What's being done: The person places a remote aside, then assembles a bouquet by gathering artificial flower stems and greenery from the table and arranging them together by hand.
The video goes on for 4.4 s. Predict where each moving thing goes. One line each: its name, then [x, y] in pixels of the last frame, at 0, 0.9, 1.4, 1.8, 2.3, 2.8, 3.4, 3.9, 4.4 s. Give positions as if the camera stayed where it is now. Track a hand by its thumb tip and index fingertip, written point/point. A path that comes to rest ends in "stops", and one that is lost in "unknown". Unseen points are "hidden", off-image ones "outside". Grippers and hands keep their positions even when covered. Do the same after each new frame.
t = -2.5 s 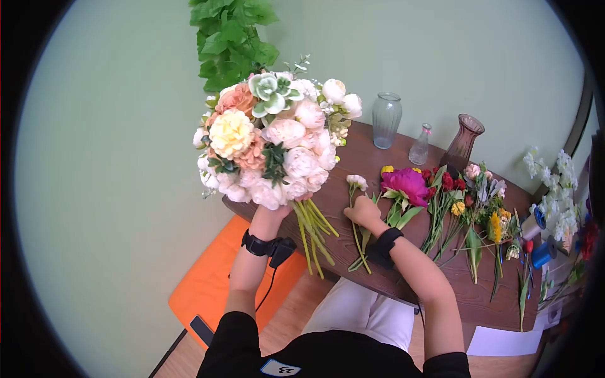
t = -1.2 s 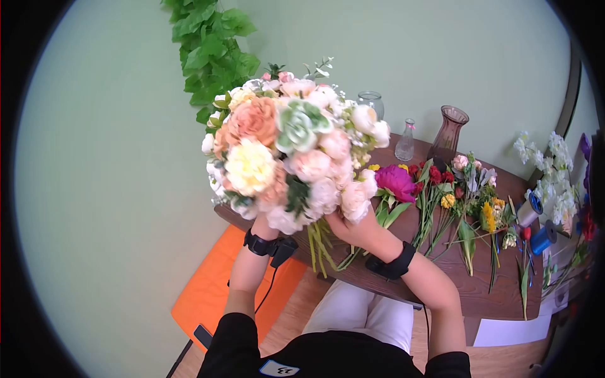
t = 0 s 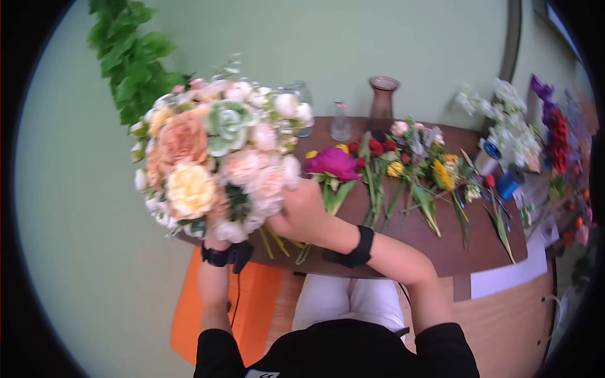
large peach, pink and white bouquet: [219, 159] [224, 153] [212, 155] [221, 162] [216, 178] [221, 184] [227, 222] [233, 221] [233, 222]
pale pink flower stem: [282, 180] [285, 159] [275, 158] hidden hidden hidden hidden hidden hidden
pink and lavender flower bunch: [416, 142] [416, 142] [416, 142] [417, 143] [427, 135] [416, 76] [285, 132] [301, 152] [304, 169]
left hand: [266, 168]/[277, 157] [310, 169]/[319, 157] [315, 171]/[324, 159] [288, 166]/[295, 153] [197, 173]/[201, 157] [198, 169]/[200, 152] [202, 144]/[204, 127] [210, 140]/[210, 124] [211, 139]/[210, 123]
right hand: [266, 204]/[261, 187] [316, 203]/[314, 179] [459, 174]/[460, 174] [411, 163]/[420, 160] [421, 154]/[426, 154] [408, 129]/[414, 119] [336, 170]/[312, 163] [313, 197]/[293, 176] [310, 191]/[294, 174]

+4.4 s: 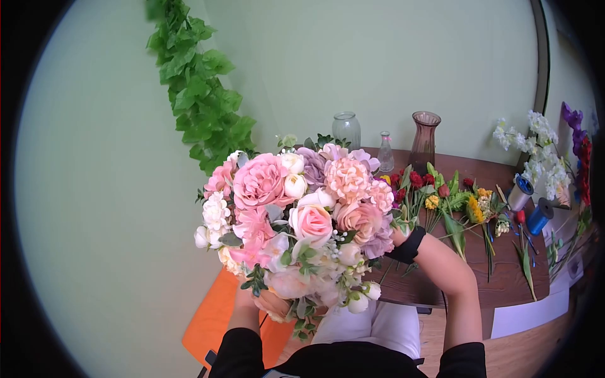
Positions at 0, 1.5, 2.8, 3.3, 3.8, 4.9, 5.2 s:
large peach, pink and white bouquet: [282, 232] [288, 200] [275, 151] [265, 170] [281, 207] [277, 195] [278, 198]
pink and lavender flower bunch: [350, 194] [375, 176] [354, 200] [416, 198] [434, 173] [412, 184] [427, 178]
left hand: [273, 158]/[272, 144] [270, 159]/[265, 145] [262, 160]/[255, 147] [261, 164]/[253, 152] [271, 178]/[262, 166] [360, 187]/[354, 174] [366, 188]/[360, 176]
right hand: [353, 213]/[340, 197] [354, 211]/[347, 197] [375, 206]/[375, 208] [433, 242]/[430, 243] [418, 195]/[416, 197] [418, 210]/[432, 198] [430, 236]/[434, 221]

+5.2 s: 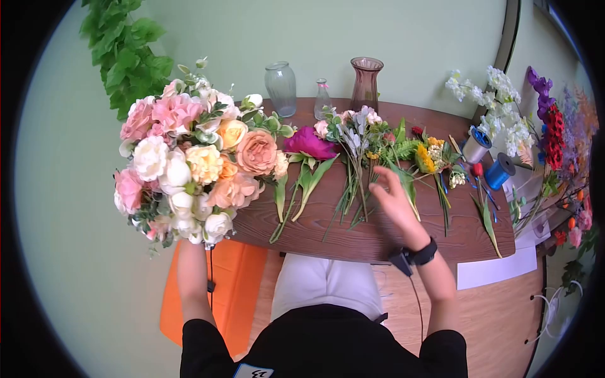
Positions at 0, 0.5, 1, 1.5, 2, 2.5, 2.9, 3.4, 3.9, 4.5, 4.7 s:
large peach, pink and white bouquet: [197, 161] [250, 135] [290, 135] [274, 123] [331, 133] [341, 146] [282, 103] [311, 89] [320, 110] [304, 107] [294, 103]
left hand: [291, 138]/[284, 125] [315, 138]/[307, 126] [292, 111]/[284, 100] [268, 110]/[261, 100] [300, 115]/[294, 105] [307, 128]/[304, 124] [311, 121]/[310, 112] [324, 120]/[338, 128] unknown
right hand: [372, 187]/[376, 171] [366, 222]/[361, 217] [364, 163]/[361, 154] [362, 158]/[357, 150] [348, 184]/[382, 128] [346, 149]/[370, 97] [405, 144]/[410, 114] [329, 178]/[335, 142] [337, 177]/[333, 162] [308, 151]/[311, 135] [310, 145]/[313, 128]

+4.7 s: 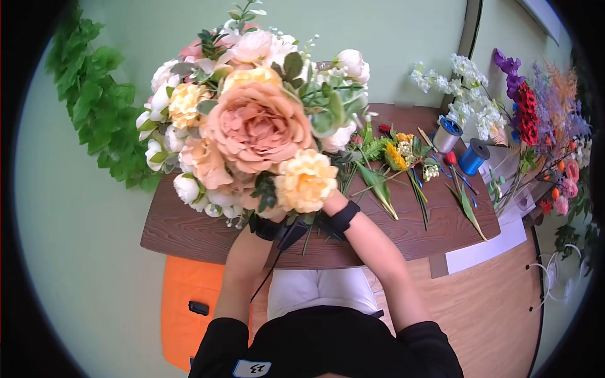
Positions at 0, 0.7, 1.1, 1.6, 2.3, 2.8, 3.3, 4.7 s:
large peach, pink and white bouquet: [253, 123] [236, 129] hidden hidden hidden hidden hidden hidden
white berry sprig with green leaves: [427, 166] [427, 166] [427, 166] [427, 166] [423, 160] [437, 131] [311, 127] [241, 159]
right hand: [274, 164]/[275, 145] [280, 177]/[287, 164] [355, 166]/[356, 163] [417, 190]/[412, 193] [410, 163]/[405, 163] [405, 139]/[401, 138] [271, 156]/[268, 138] [232, 184]/[230, 177]

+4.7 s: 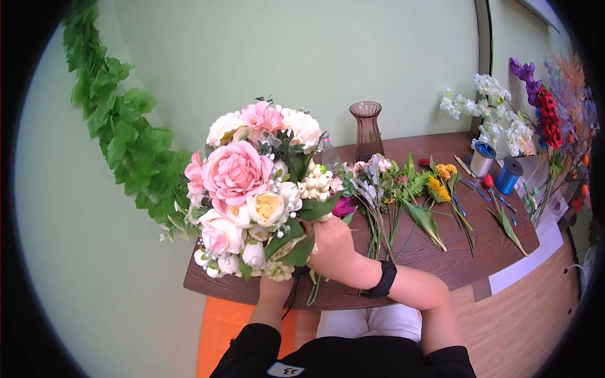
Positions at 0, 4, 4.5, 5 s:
white berry sprig with green leaves: [307, 213] [348, 216] [360, 218] [302, 166]
right hand: [300, 238]/[299, 232] [337, 210]/[314, 203] [349, 207]/[317, 208] [309, 212]/[305, 195]

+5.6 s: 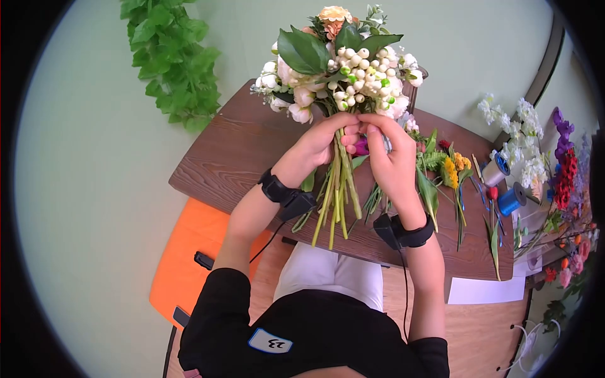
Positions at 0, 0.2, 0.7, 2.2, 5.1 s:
large peach, pink and white bouquet: [331, 76] [333, 77] [335, 76] [256, 84] [277, 76]
pink and lavender flower bunch: [406, 128] [406, 128] [406, 128] [406, 128] [350, 194]
white berry sprig with green leaves: [357, 68] [366, 82] [391, 127] [353, 134] [434, 191]
left hand: [354, 114]/[352, 122] [358, 123]/[358, 128] [366, 143]/[366, 125] [284, 122]/[282, 126] [290, 112]/[289, 111]
right hand: [375, 127]/[367, 119] [363, 133]/[360, 130] [367, 146]/[372, 133] [349, 184]/[386, 146] [379, 166]/[374, 170]

